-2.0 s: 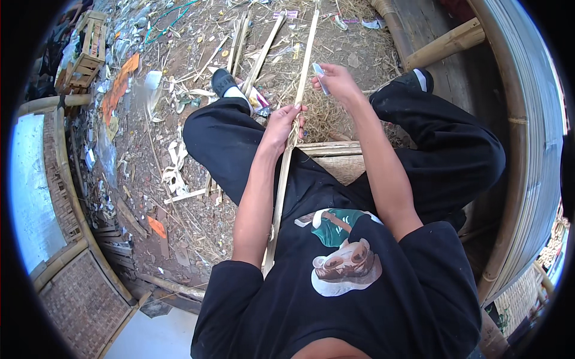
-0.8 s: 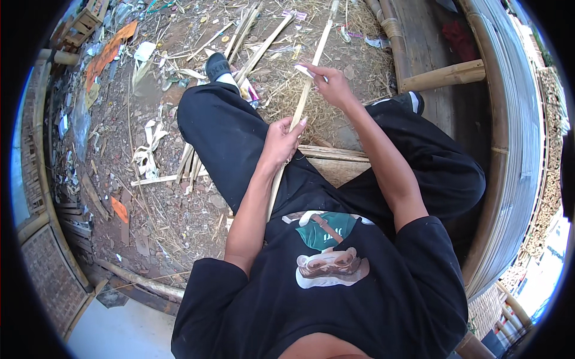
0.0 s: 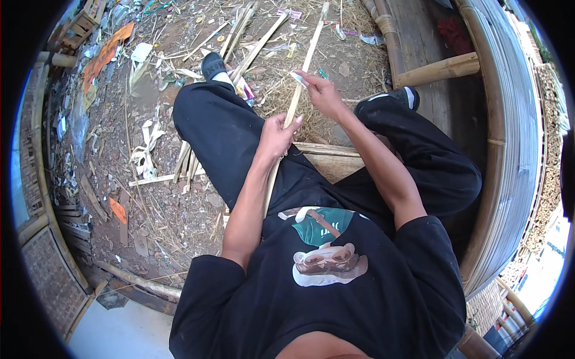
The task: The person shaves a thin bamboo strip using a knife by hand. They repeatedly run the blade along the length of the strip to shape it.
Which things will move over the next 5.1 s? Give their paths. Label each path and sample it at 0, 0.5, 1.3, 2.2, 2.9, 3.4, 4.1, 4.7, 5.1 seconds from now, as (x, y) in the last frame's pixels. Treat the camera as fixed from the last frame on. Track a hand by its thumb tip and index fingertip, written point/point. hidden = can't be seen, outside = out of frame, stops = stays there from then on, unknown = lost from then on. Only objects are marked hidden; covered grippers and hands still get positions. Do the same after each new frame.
long thin bamboo strip: (290, 117) (294, 117) (293, 116) (286, 104) (276, 104) (283, 106) (286, 111) (280, 112) (286, 103)
small knife: (301, 81) (304, 83) (307, 89) (316, 71) (332, 48) (312, 40) (314, 36) (296, 60) (323, 32)
left hand: (302, 117)/(299, 125) (304, 117)/(299, 128) (299, 118)/(299, 127) (290, 104)/(294, 112) (283, 106)/(284, 107) (291, 111)/(292, 104) (292, 116)/(291, 116) (286, 116)/(285, 117) (286, 109)/(288, 116)
right hand: (308, 82)/(297, 69) (307, 83)/(300, 73) (302, 85)/(301, 83) (316, 72)/(316, 65) (331, 45)/(328, 38) (316, 40)/(309, 31) (322, 34)/(314, 25) (305, 55)/(293, 48) (324, 33)/(318, 23)

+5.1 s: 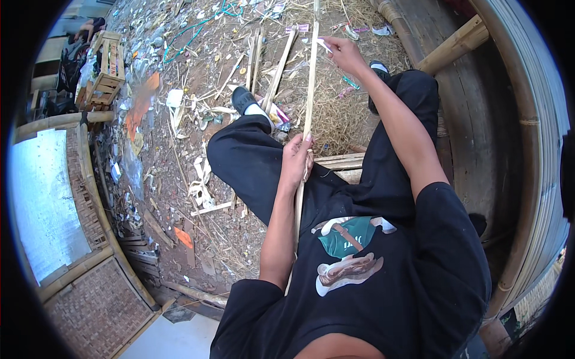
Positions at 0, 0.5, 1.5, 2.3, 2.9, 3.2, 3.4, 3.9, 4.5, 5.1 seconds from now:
long thin bamboo strip: (307, 128) (309, 133) (304, 131) (307, 132) (303, 129) (307, 129) (306, 129) (298, 126) (298, 124) (291, 98)
small knife: (324, 45) (320, 31) (310, 57) (313, 54) (307, 62) (314, 62) (313, 64) (317, 113) (306, 60) (302, 52)
left hand: (308, 135)/(313, 139) (310, 139)/(315, 148) (307, 136)/(311, 143) (310, 136)/(312, 144) (306, 133)/(309, 141) (309, 133)/(312, 140) (309, 134)/(312, 142) (299, 128)/(304, 137) (294, 130)/(298, 150) (299, 90)/(309, 89)
right hand: (325, 45)/(316, 38) (327, 31)/(316, 21) (313, 56)/(301, 51) (317, 52)/(304, 45) (308, 64)/(303, 57) (306, 61)/(306, 53) (308, 61)/(307, 57) (314, 117)/(305, 110) (295, 61)/(314, 73) (291, 56)/(286, 63)

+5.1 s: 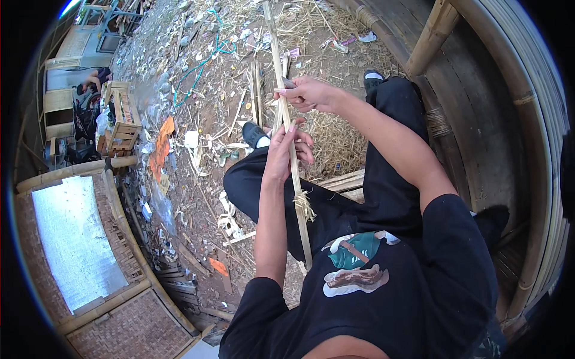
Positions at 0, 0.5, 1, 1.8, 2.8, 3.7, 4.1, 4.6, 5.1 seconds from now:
long thin bamboo strip: (288, 130) (299, 132) (306, 125) (304, 130) (300, 130) (298, 125) (289, 122) (298, 120) (296, 143)
small knife: (289, 84) (311, 64) (301, 54) (290, 67) (294, 66) (294, 54) (286, 80) (291, 42) (280, 65)
left hand: (292, 123)/(304, 118) (301, 118)/(302, 111) (306, 114)/(300, 101) (310, 116)/(300, 102) (305, 122)/(301, 107) (305, 119)/(300, 103) (295, 118)/(289, 104) (301, 115)/(303, 101) (291, 97)/(301, 98)
right hand: (280, 91)/(278, 97) (306, 60)/(310, 68) (298, 54)/(288, 48) (294, 62)/(281, 58) (296, 65)/(288, 61) (297, 54)/(286, 48) (288, 79)/(276, 76) (293, 42)/(283, 37) (283, 62)/(270, 59)

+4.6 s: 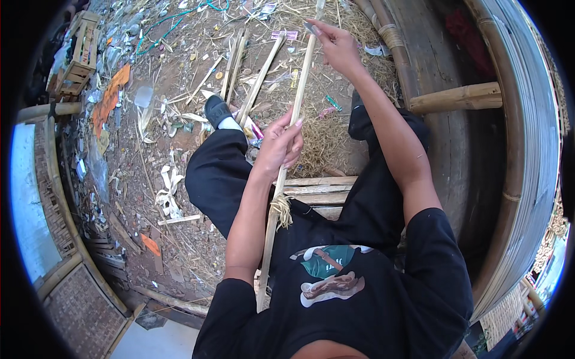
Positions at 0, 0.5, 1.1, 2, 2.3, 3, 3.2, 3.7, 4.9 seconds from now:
long thin bamboo strip: (293, 124) (281, 148) (288, 158) (301, 128) (301, 130) (299, 133) (300, 132) (296, 122) (300, 118)
small knife: (314, 31) (293, 52) (293, 58) (316, 36) (316, 39) (305, 60) (305, 60) (300, 66) (314, 32)
left hand: (301, 120)/(304, 102) (293, 95)/(303, 98) (297, 95)/(304, 101) (307, 125)/(313, 137) (304, 133)/(309, 147) (305, 134)/(308, 151) (304, 132)/(307, 148) (300, 123)/(304, 139) (303, 119)/(305, 134)
right hand: (317, 31)/(308, 21) (298, 50)/(285, 40) (299, 58)/(286, 49) (316, 34)/(311, 27) (318, 36)/(313, 29) (310, 58)/(305, 50) (308, 61)/(302, 53) (303, 67)/(296, 60) (321, 32)/(309, 20)

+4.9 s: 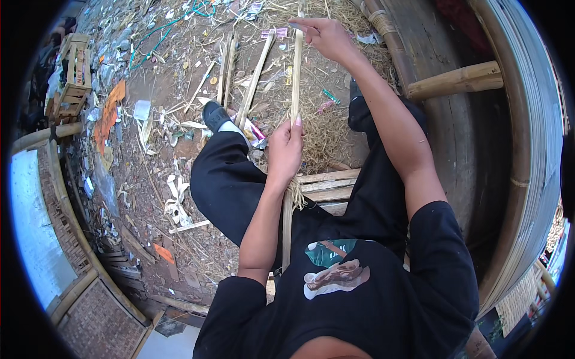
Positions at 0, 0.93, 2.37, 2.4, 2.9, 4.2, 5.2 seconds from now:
long thin bamboo strip: (295, 117) (297, 121) (287, 122) (287, 122) (281, 117) (287, 118) (282, 129)
small knife: (300, 27) (297, 48) (290, 85) (290, 86) (294, 79) (298, 28) (283, 79)
left hand: (299, 118)/(302, 132) (301, 116)/(302, 132) (303, 115)/(298, 126) (303, 115)/(298, 126) (296, 110)/(291, 117) (293, 117)/(305, 128) (293, 125)/(292, 141)
right hand: (307, 26)/(293, 16) (301, 41)/(287, 35) (285, 87)/(274, 75) (286, 86)/(275, 75) (290, 80)/(280, 72) (289, 28)/(286, 36) (291, 77)/(278, 70)

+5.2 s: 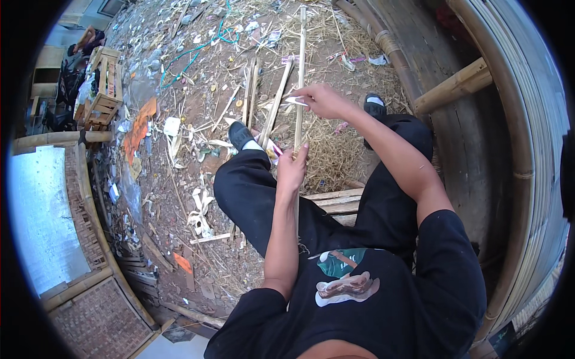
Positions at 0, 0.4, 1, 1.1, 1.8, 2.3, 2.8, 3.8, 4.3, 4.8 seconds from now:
long thin bamboo strip: (297, 144) (303, 143) (304, 144) (306, 142) (314, 143) (314, 143) (311, 142) (315, 142) stops
small knife: (297, 101) (298, 96) (299, 108) (300, 106) (306, 108) (308, 111) (313, 120) (307, 122) (309, 125) (312, 141)
left hand: (307, 141)/(307, 156) (310, 142)/(310, 161) (321, 145)/(312, 152) (322, 144)/(313, 149) (321, 147)/(313, 153) (321, 145)/(313, 153) (322, 144)/(311, 155) (320, 152)/(315, 156) stops
right hand: (304, 98)/(293, 92) (307, 95)/(291, 88) (309, 107)/(293, 100) (309, 105)/(293, 98) (312, 108)/(301, 101) (313, 113)/(303, 103) (309, 123)/(302, 110) (303, 118)/(309, 119) (302, 119)/(303, 116) (306, 139)/(302, 132)

